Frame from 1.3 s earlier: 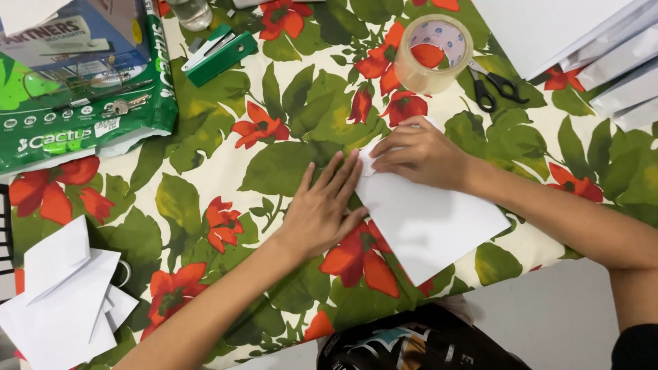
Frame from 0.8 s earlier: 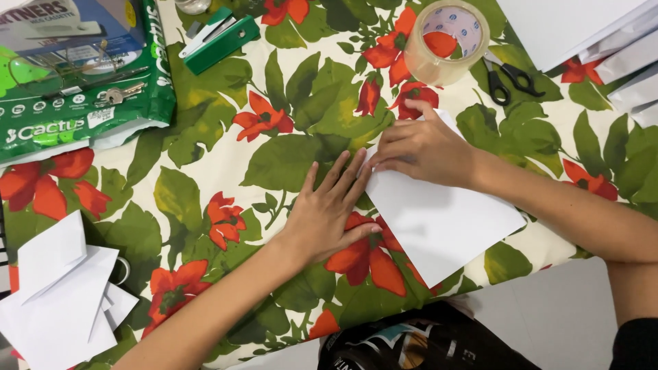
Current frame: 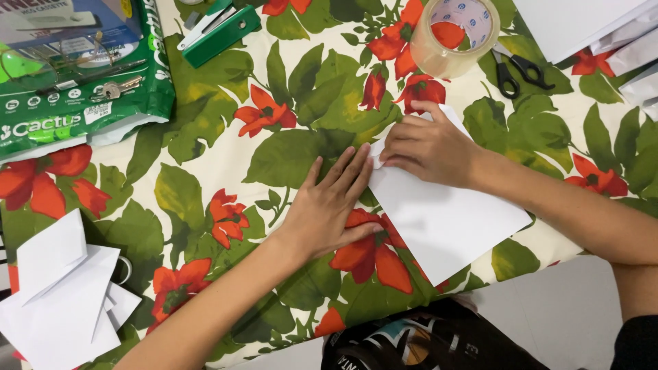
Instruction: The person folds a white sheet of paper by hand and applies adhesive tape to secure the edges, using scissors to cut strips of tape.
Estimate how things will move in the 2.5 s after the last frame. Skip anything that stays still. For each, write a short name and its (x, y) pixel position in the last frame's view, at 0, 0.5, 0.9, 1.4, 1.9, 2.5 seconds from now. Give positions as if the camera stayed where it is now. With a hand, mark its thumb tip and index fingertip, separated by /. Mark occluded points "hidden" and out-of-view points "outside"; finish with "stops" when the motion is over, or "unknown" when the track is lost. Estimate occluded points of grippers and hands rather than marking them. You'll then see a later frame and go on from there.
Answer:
white folded sheet of paper: (448, 199) (448, 194) (447, 189) (448, 183) stops
right hand: (382, 164)/(386, 155) (385, 159)/(389, 152) (385, 155)/(391, 150) (379, 147)/(388, 148) (375, 155)/(386, 151) (372, 156)/(385, 148)

